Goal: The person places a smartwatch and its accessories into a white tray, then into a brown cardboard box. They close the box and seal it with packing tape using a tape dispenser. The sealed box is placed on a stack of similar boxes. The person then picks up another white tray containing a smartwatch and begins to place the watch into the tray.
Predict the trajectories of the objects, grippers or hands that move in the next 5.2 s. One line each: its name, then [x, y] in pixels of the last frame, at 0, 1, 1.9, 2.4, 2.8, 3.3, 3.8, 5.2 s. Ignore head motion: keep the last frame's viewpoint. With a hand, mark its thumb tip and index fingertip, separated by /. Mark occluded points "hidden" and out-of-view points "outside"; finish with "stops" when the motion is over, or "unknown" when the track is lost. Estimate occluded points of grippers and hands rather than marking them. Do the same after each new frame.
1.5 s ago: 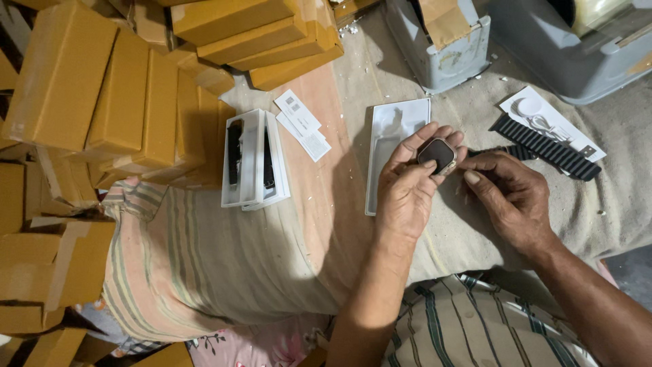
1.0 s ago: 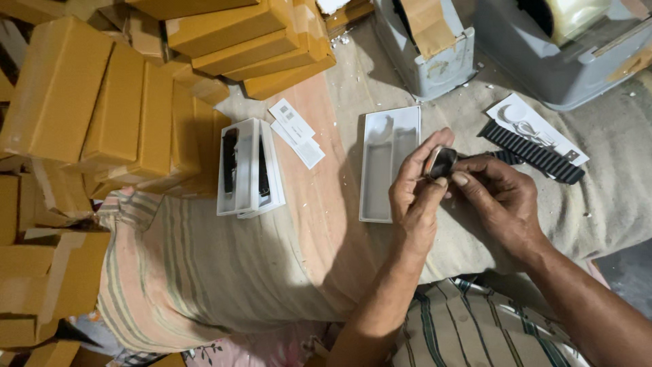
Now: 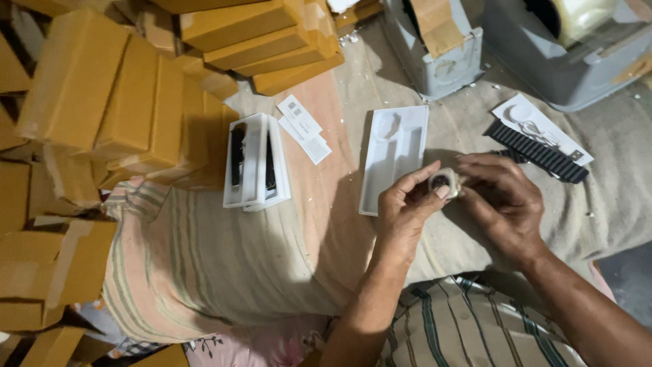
smartwatch body: [444, 185] [388, 124] [389, 123] [387, 124] [386, 124] [383, 127] stops
left hand: [445, 191]/[438, 163] [386, 136]/[376, 122] [391, 130]/[391, 113] [389, 132]/[376, 117] [389, 133]/[379, 115] [400, 147]/[388, 121] [508, 82]/[511, 102] [595, 76]/[592, 96]
right hand: [462, 192]/[462, 174] [418, 227]/[418, 197] [420, 223]/[431, 194] [421, 223]/[431, 193] [424, 223]/[432, 193] [427, 223]/[434, 192] outside outside

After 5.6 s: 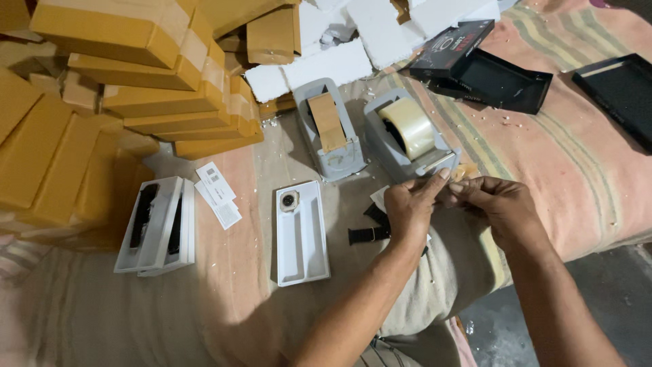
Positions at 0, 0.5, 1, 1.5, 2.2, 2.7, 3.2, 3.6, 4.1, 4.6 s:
white compartment tray: [302, 233] [302, 233] [302, 233] [302, 233] [303, 230] [311, 239] [310, 238] [316, 238] [311, 238] [317, 238]
piece of clear tape: [448, 183] [446, 198] [406, 225] [309, 253] [297, 204] [293, 207] [294, 207] [295, 206] [294, 207] [288, 207]
left hand: [445, 174]/[447, 180] [445, 180]/[438, 186] [397, 228]/[399, 215] [296, 270]/[282, 240] [284, 255]/[259, 232] [291, 268]/[273, 241] [290, 266]/[271, 239] [295, 271]/[278, 241] [293, 264]/[272, 233] [303, 254]/[283, 228]
right hand: [460, 187]/[458, 191] [454, 194]/[452, 198] [421, 235]/[417, 225] [330, 242]/[328, 240] [301, 201]/[310, 200] [298, 203]/[309, 199] [295, 203]/[312, 199] [293, 203]/[312, 197] [291, 206]/[312, 197] [289, 201]/[313, 194]

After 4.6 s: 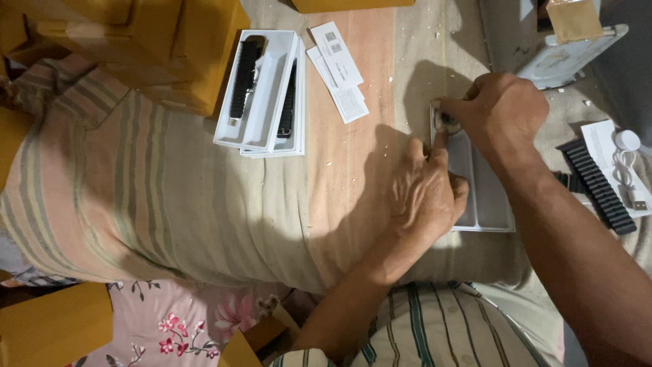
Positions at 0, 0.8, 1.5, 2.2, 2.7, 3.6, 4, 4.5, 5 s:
smartwatch body: [448, 119] [448, 119] [448, 119] [448, 119] [448, 119] [448, 119] [448, 119] [465, 118] [466, 117]
left hand: [455, 183]/[434, 142] [445, 151]/[428, 103] [438, 153]/[427, 106] [441, 147]/[428, 106] [448, 149]/[433, 102] [457, 159]/[427, 99] [457, 151]/[433, 103] [485, 133]/[474, 85] [478, 132]/[463, 101]
right hand: [439, 106]/[474, 103] [466, 95]/[484, 86] [457, 102]/[493, 96] [457, 107]/[501, 96] [444, 144]/[462, 108] [475, 174]/[501, 108] [469, 158]/[479, 107] [540, 137]/[541, 97] [531, 141]/[534, 105]

